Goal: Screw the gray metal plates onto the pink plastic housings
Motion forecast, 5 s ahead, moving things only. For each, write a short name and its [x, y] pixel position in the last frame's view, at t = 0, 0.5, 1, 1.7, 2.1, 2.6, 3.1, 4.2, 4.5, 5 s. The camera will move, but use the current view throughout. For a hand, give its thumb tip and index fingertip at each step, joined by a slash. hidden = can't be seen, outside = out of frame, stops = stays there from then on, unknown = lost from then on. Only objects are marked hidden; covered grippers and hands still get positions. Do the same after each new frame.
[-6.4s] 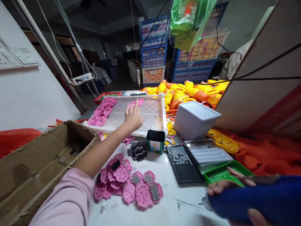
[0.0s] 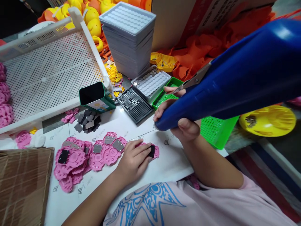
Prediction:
blue electric screwdriver: [233, 80] [231, 80] [229, 79] [230, 80] [228, 85] [228, 86] [202, 24] [163, 45] [162, 47] [205, 71]
right hand: [178, 121]/[163, 115] [178, 120]/[164, 114] [178, 121]/[166, 115] [178, 121]/[167, 111] [179, 122]/[168, 93] [181, 121]/[168, 103] [159, 69]/[157, 75] [143, 70]/[144, 79] [141, 71]/[144, 79] [186, 93]/[162, 73]

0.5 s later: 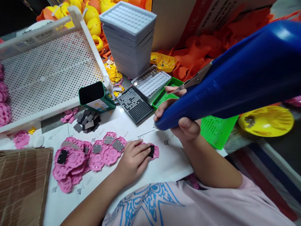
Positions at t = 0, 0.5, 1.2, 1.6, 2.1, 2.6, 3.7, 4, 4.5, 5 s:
blue electric screwdriver: [233, 80] [231, 79] [232, 81] [230, 85] [230, 86] [204, 23] [164, 45] [163, 47] [208, 71] [200, 135]
pink plastic housing: [150, 151] [150, 151] [150, 151] [149, 152] [148, 153] [145, 154] stops
right hand: [179, 120]/[165, 114] [179, 121]/[166, 115] [179, 121]/[167, 111] [180, 122]/[169, 93] [182, 121]/[169, 103] [161, 68]/[157, 75] [144, 69]/[144, 79] [142, 70]/[144, 79] [188, 92]/[164, 73] [190, 153]/[165, 131]

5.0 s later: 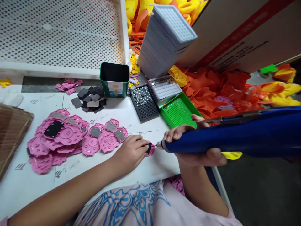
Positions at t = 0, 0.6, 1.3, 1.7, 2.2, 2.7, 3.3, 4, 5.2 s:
blue electric screwdriver: [240, 136] [231, 140] [232, 147] [219, 152] [270, 92] [215, 62] [209, 65] hidden [217, 144]
pink plastic housing: [148, 149] [148, 149] [148, 149] [148, 149] [147, 149] [143, 163] [143, 158] stops
dark gray metal plate: [149, 149] [148, 149] [148, 149] [148, 149] [146, 148] [144, 155] [144, 150] stops
left hand: [146, 150]/[150, 151] [146, 150]/[149, 151] [147, 151]/[149, 152] [147, 150]/[150, 152] [145, 154]/[147, 152] [141, 157]/[142, 151] [141, 153]/[142, 148] [142, 152]/[141, 145] [143, 151]/[142, 146]
right hand: [221, 150]/[198, 129] [213, 157]/[192, 126] [216, 160]/[196, 126] [196, 165]/[186, 129] [213, 107]/[209, 93] [190, 70]/[190, 65] [187, 72]/[187, 70] unknown

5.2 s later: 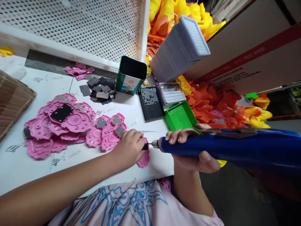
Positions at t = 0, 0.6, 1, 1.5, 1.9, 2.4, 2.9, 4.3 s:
blue electric screwdriver: [233, 146] [238, 140] [235, 77] [223, 78] [222, 77] [225, 77] [239, 142] [231, 169]
right hand: [205, 154]/[201, 130] [210, 148]/[202, 125] [209, 81]/[205, 73] [202, 82]/[200, 77] [201, 81]/[197, 76] [203, 81]/[201, 75] [223, 153]/[212, 126] [205, 176]/[203, 147]

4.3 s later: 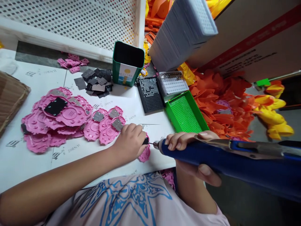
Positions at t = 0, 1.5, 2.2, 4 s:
blue electric screwdriver: [235, 159] [233, 52] [245, 111] [186, 131]
pink plastic housing: [144, 149] [146, 136] [143, 140] [148, 145]
dark gray metal plate: [145, 141] [145, 136] [146, 139] [151, 144]
left hand: [146, 145]/[142, 138] [142, 146]/[150, 137] [143, 144]/[144, 130] [149, 140]/[143, 134]
right hand: [205, 167]/[204, 137] [204, 63]/[204, 57] [251, 118]/[242, 103] [191, 135]/[178, 134]

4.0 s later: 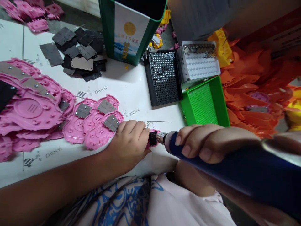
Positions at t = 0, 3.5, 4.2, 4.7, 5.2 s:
blue electric screwdriver: [240, 166] hidden hidden outside hidden
pink plastic housing: [150, 139] [84, 126] stops
dark gray metal plate: [153, 139] [95, 116] stops
pink plastic housing: hidden hidden hidden [150, 124] [149, 142]

